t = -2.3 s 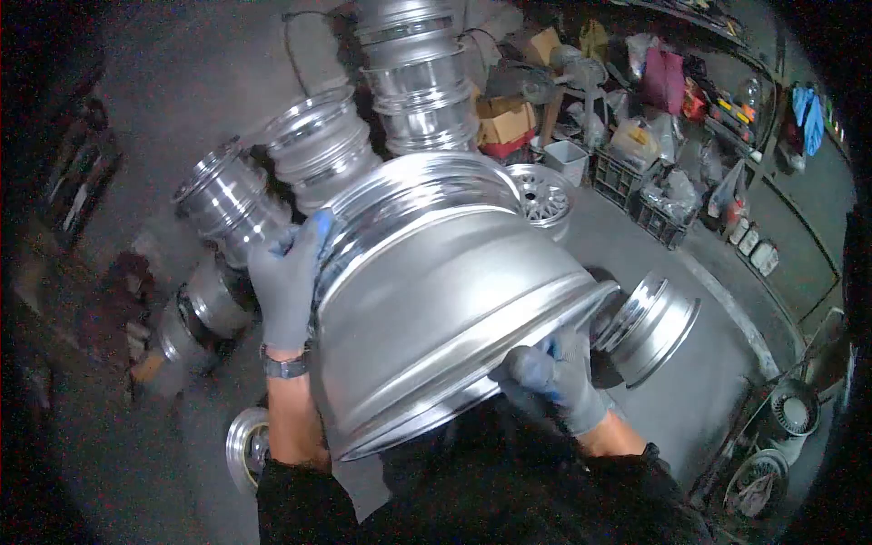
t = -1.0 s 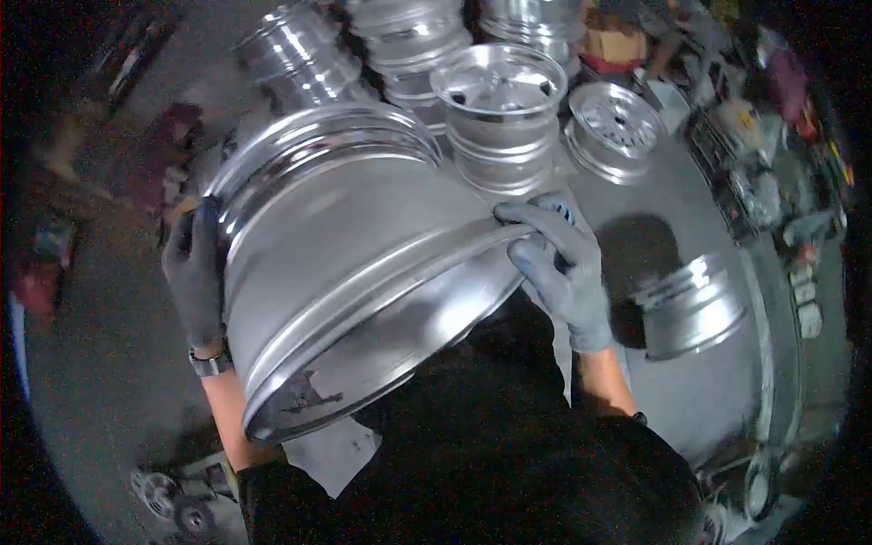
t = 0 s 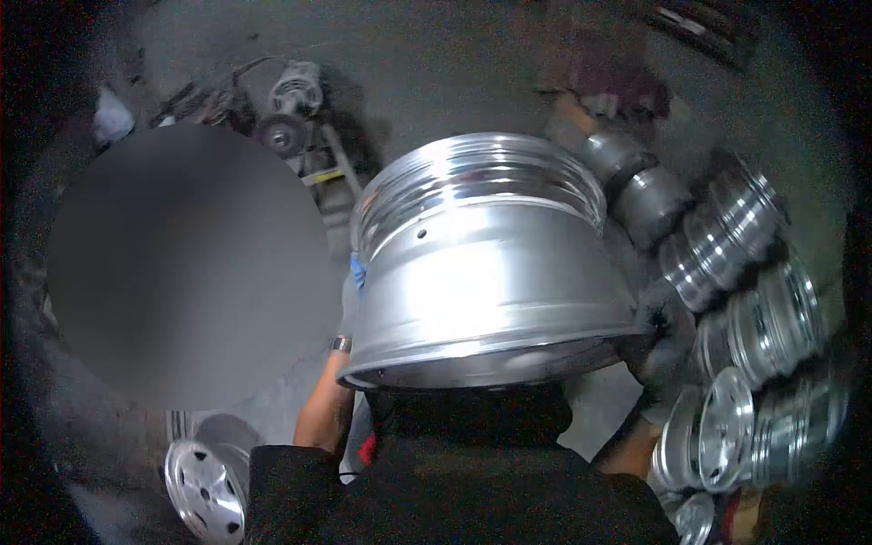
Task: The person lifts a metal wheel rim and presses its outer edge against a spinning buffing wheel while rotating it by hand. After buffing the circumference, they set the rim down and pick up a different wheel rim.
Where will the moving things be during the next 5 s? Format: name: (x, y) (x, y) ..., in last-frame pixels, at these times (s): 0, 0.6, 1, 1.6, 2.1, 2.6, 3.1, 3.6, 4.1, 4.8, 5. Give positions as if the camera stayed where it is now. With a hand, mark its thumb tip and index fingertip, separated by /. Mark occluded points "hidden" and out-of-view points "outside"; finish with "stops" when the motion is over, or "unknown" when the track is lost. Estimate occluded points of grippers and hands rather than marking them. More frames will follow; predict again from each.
polished silver wheel rim: (484, 266) (327, 287) (282, 296) (244, 282) (177, 243) (193, 216) (198, 213) (190, 189) (190, 174) (202, 195) (201, 195)
left hand: (346, 258)/(367, 279) (211, 247)/(216, 282) (194, 262)/(201, 293) (174, 249)/(177, 264) (124, 260)/(131, 260) (132, 239)/(139, 244) (144, 239)/(151, 246) (147, 189)/(152, 196) (154, 164)/(157, 175) stops
right hand: (624, 330)/(645, 327) (481, 268)/(511, 259) (409, 231)/(438, 217) (323, 184)/(330, 185) (202, 203)/(224, 183) (232, 189)/(260, 169) (244, 184)/(254, 168) (233, 158)/(241, 151) (223, 149)/(236, 150) (268, 107)/(269, 101) (269, 109)/(271, 106)

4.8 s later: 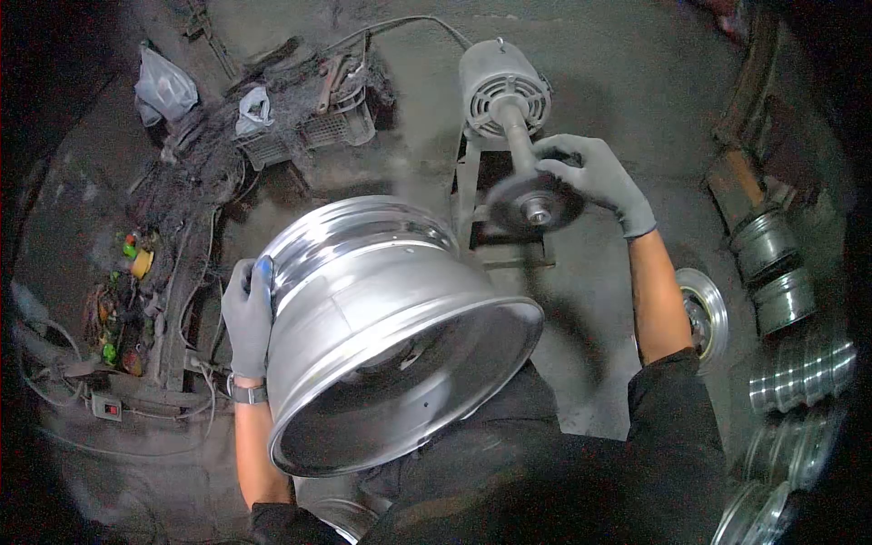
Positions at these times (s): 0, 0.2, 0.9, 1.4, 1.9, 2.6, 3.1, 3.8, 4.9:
polished silver wheel rim: (392, 331) (393, 332) (386, 335) (366, 330) (339, 343) (298, 339) (373, 319) (392, 332) (394, 336)
gray polishing compound block: (556, 158) (564, 162) (573, 161) (570, 167) hidden hidden (627, 257) (583, 172) (584, 179)
left hand: (261, 263)/(267, 273) (261, 262)/(267, 271) (260, 264)/(265, 271) (259, 265)/(262, 264) (255, 267)/(257, 271) (244, 271)/(246, 274) (263, 258)/(269, 258) (257, 270)/(264, 268) (257, 271)/(265, 269)
right hand: (546, 167)/(540, 147) (548, 173)/(544, 160) (561, 164)/(558, 158) (558, 170)/(552, 160) (617, 224)/(614, 225) (686, 191)/(686, 198) (638, 250)/(627, 235) (582, 194)/(580, 151) (583, 199)/(587, 157)

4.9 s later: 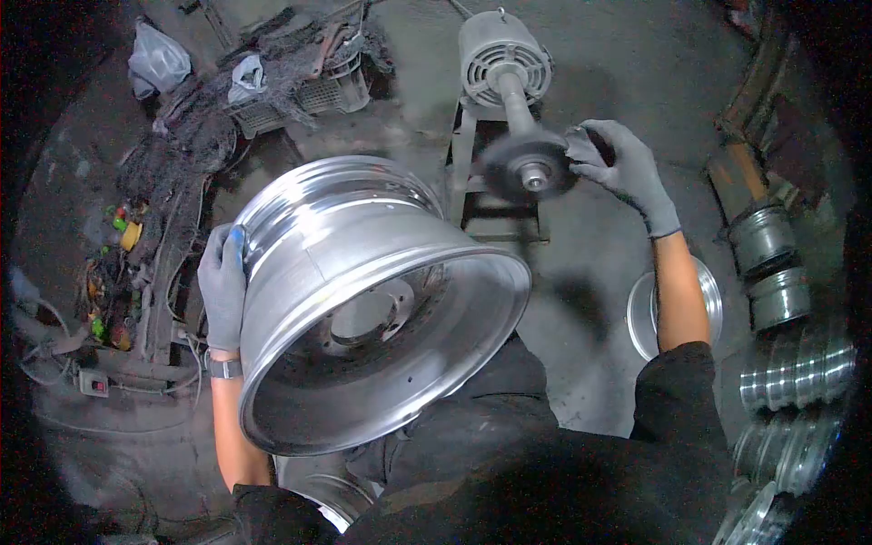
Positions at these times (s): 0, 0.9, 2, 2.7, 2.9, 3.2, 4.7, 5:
gray polishing compound block: (583, 147) (637, 234) (588, 139) (588, 154) (591, 175) (575, 295) hidden hidden
left hand: (234, 233)/(243, 232) (236, 232)/(246, 230) (234, 230)/(241, 229) (237, 229)/(244, 229) (236, 231)/(245, 232) (234, 233)/(242, 233) (254, 215)/(261, 211) (255, 211)/(263, 210)
right hand: (581, 168)/(587, 124) (674, 216)/(623, 199) (584, 165)/(581, 129) (577, 167)/(596, 131) (581, 183)/(603, 156) (565, 306)/(577, 282) (512, 297)/(545, 254) (469, 293)/(507, 274)

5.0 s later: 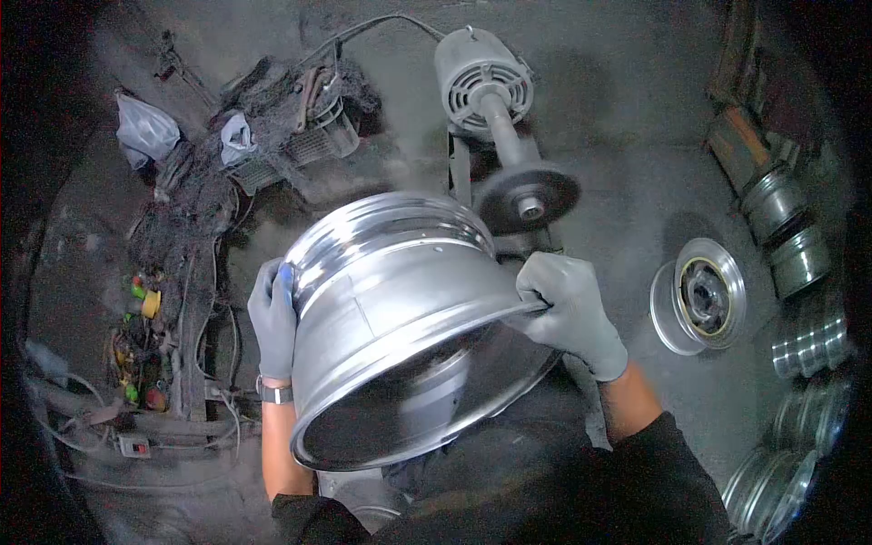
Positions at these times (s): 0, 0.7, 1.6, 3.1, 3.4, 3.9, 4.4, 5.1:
polished silver wheel rim: (416, 327) (415, 316) (399, 299) (419, 305) (420, 304) (426, 303) (432, 299) (438, 295)
left hand: (284, 269)/(291, 267) (299, 259)/(306, 256) (307, 251)/(309, 248) (301, 323)/(317, 311) (298, 322)/(313, 313) (288, 311)/(305, 313) (290, 291)/(307, 311) (299, 260)/(308, 281)
right hand: (499, 315)/(529, 293) (503, 298)/(538, 281) (488, 306)/(500, 272) (510, 294)/(527, 267) (509, 281)/(531, 258) (522, 277)/(549, 259) (530, 280)/(561, 265) (557, 276)/(573, 277)

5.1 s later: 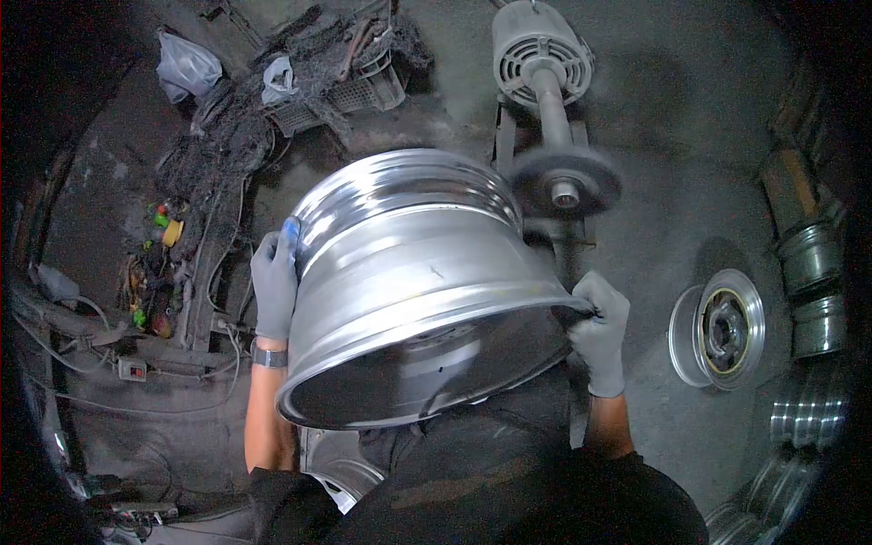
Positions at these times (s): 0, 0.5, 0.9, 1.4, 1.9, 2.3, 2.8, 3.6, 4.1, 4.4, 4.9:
polished silver wheel rim: (420, 289) (422, 293) (426, 293) (403, 294) (409, 286) (411, 286) (413, 283) (421, 286) (404, 294) (395, 298) (402, 290)
left hand: (287, 224)/(297, 245) (299, 212)/(304, 236) (313, 200)/(308, 226) (280, 244)/(280, 231) (288, 286)/(309, 278) (282, 274)/(301, 276) (277, 255)/(292, 271) (290, 221)/(298, 235) (292, 222)/(296, 244) (271, 262)/(280, 254) (274, 266)/(293, 282)
right hand: (562, 296)/(579, 303) (564, 289)/(576, 303) (565, 298)/(577, 313) (498, 296)/(500, 267) (511, 289)/(531, 268) (518, 292)/(555, 282) (547, 290)/(572, 290) (564, 297)/(579, 305) (546, 296)/(567, 290) (499, 294)/(529, 282) (526, 290)/(560, 282)

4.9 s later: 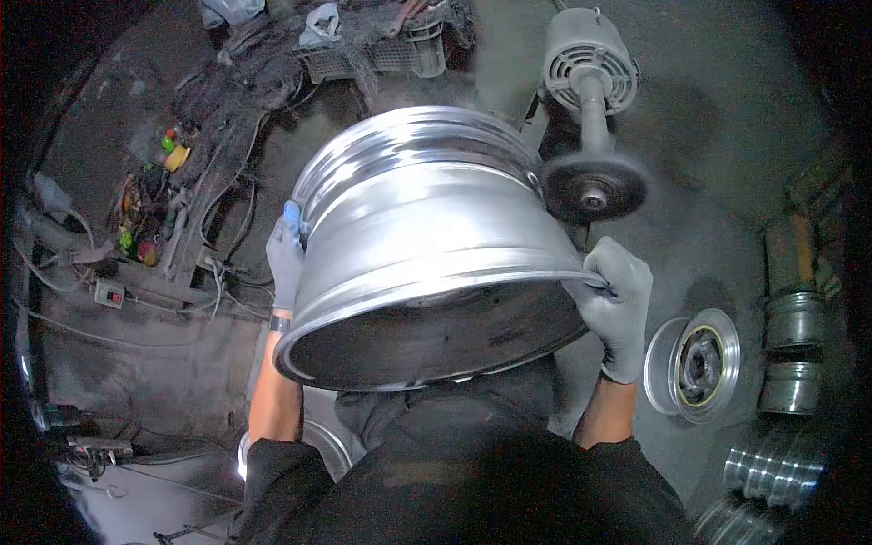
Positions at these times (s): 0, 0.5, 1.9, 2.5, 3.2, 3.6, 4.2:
left hand: (289, 203)/(305, 224) (298, 180)/(308, 205) (301, 234)/(310, 227) (292, 218)/(308, 221) (306, 169)/(314, 202) (332, 150)/(323, 180) (296, 220)/(318, 217)
right hand: (558, 275)/(592, 274) (579, 291)/(598, 295) (526, 279)/(551, 261) (550, 279)/(581, 272) (575, 282)/(602, 299) (588, 291)/(595, 302) (540, 271)/(569, 258)

